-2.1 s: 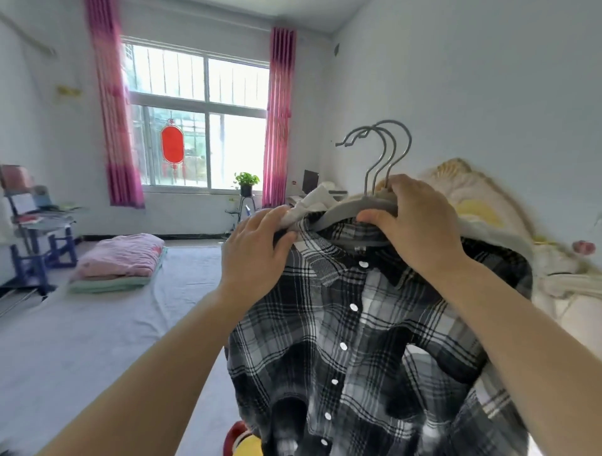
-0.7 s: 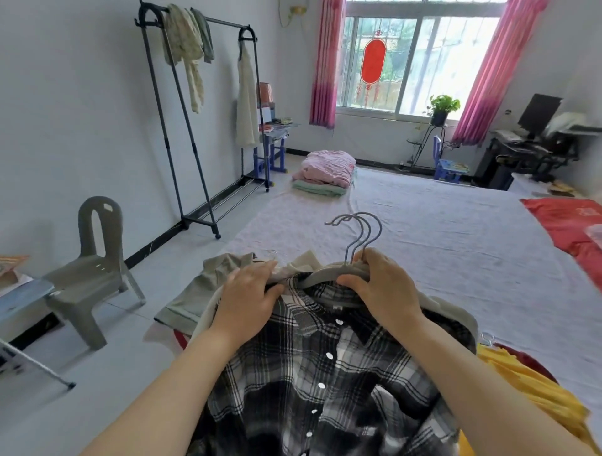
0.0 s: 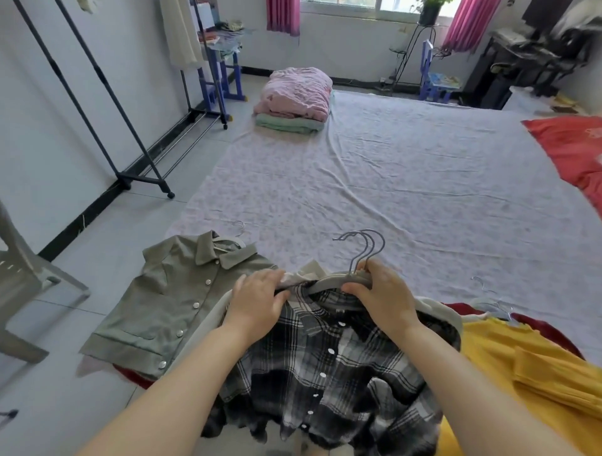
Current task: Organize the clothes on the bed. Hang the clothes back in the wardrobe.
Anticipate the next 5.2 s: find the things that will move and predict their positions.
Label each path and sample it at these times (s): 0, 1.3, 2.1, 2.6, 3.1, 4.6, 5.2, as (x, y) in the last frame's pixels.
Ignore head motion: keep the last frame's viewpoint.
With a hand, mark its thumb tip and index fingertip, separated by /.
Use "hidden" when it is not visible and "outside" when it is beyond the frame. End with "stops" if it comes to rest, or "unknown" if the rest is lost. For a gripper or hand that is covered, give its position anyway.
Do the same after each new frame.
bunch of plaid and white shirts on hangers: (329, 367) (327, 326) (320, 330) (320, 330) (320, 330) (320, 330) hidden
olive button-up shirt on hanger: (174, 306) (174, 306) (174, 306) (174, 306) (174, 306) (173, 258) outside
left hand: (287, 286)/(284, 264) (307, 280)/(304, 269) (296, 262)/(294, 253) (212, 246)/(212, 238) (169, 238)/(175, 228) (135, 196)/(140, 186) outside
right hand: (340, 282)/(357, 275) (333, 280)/(341, 273) (334, 270)/(343, 262) (264, 259)/(275, 250) (206, 253)/(218, 246) (168, 199)/(164, 191) outside

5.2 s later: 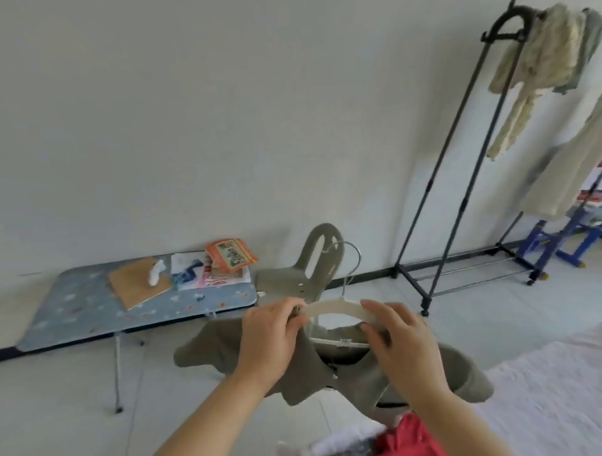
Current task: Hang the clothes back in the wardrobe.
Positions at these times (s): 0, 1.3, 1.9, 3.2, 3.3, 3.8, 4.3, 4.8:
olive button-up shirt on hanger: (334, 376) outside hidden hidden hidden hidden hidden hidden

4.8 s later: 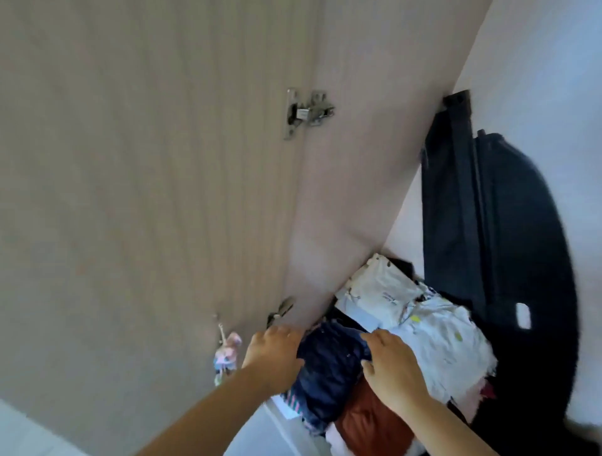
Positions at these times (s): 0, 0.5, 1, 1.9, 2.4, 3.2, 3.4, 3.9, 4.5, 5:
left hand: (304, 352)/(300, 325) outside unknown
right hand: (358, 351)/(356, 324) outside/(161, 446) outside unknown

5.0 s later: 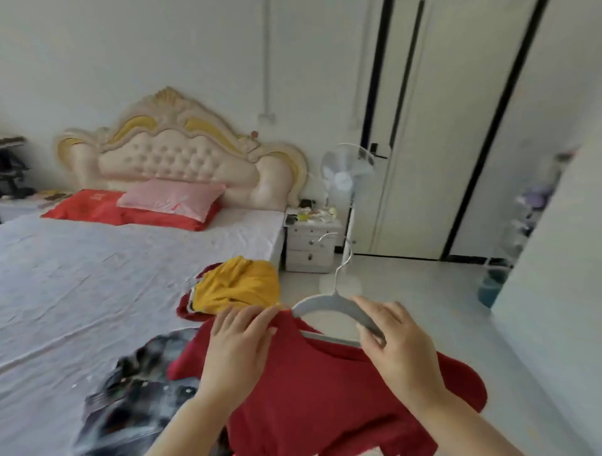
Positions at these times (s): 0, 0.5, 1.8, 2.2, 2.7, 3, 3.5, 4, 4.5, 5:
red T-shirt on hanger: (325, 400) outside hidden hidden hidden hidden hidden hidden hidden hidden
left hand: (272, 324)/(276, 308) outside unknown
right hand: (358, 336)/(354, 299) outside unknown

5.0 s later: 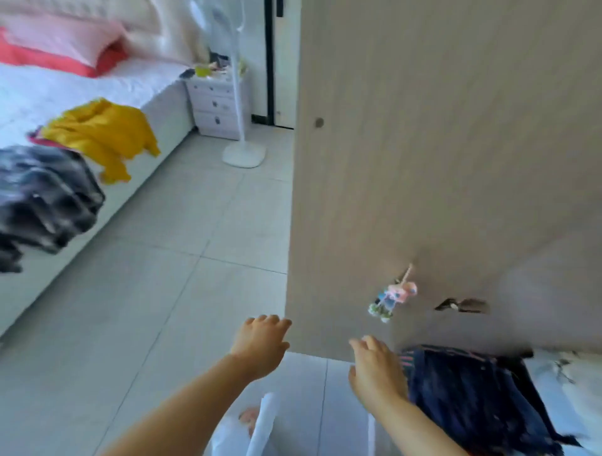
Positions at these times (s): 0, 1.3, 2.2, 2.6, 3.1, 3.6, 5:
left hand: (289, 336)/(290, 316) outside outside outside outside outside outside
right hand: (353, 360)/(348, 340) outside outside outside outside outside outside

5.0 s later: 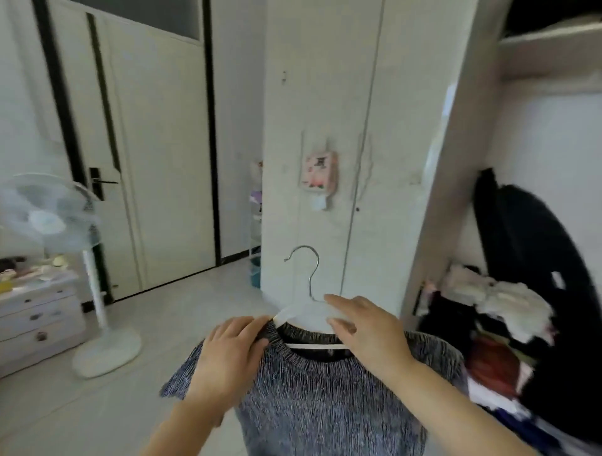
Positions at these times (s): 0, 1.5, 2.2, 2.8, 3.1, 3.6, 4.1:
dark gray marled T-shirt on hanger: (325, 404) outside outside outside outside outside outside
left hand: (265, 335)/(267, 310) (600, 204)/outside outside outside outside outside (509, 231)/(505, 225)
right hand: (329, 318)/(321, 292) outside outside outside outside outside (541, 236)/(543, 226)

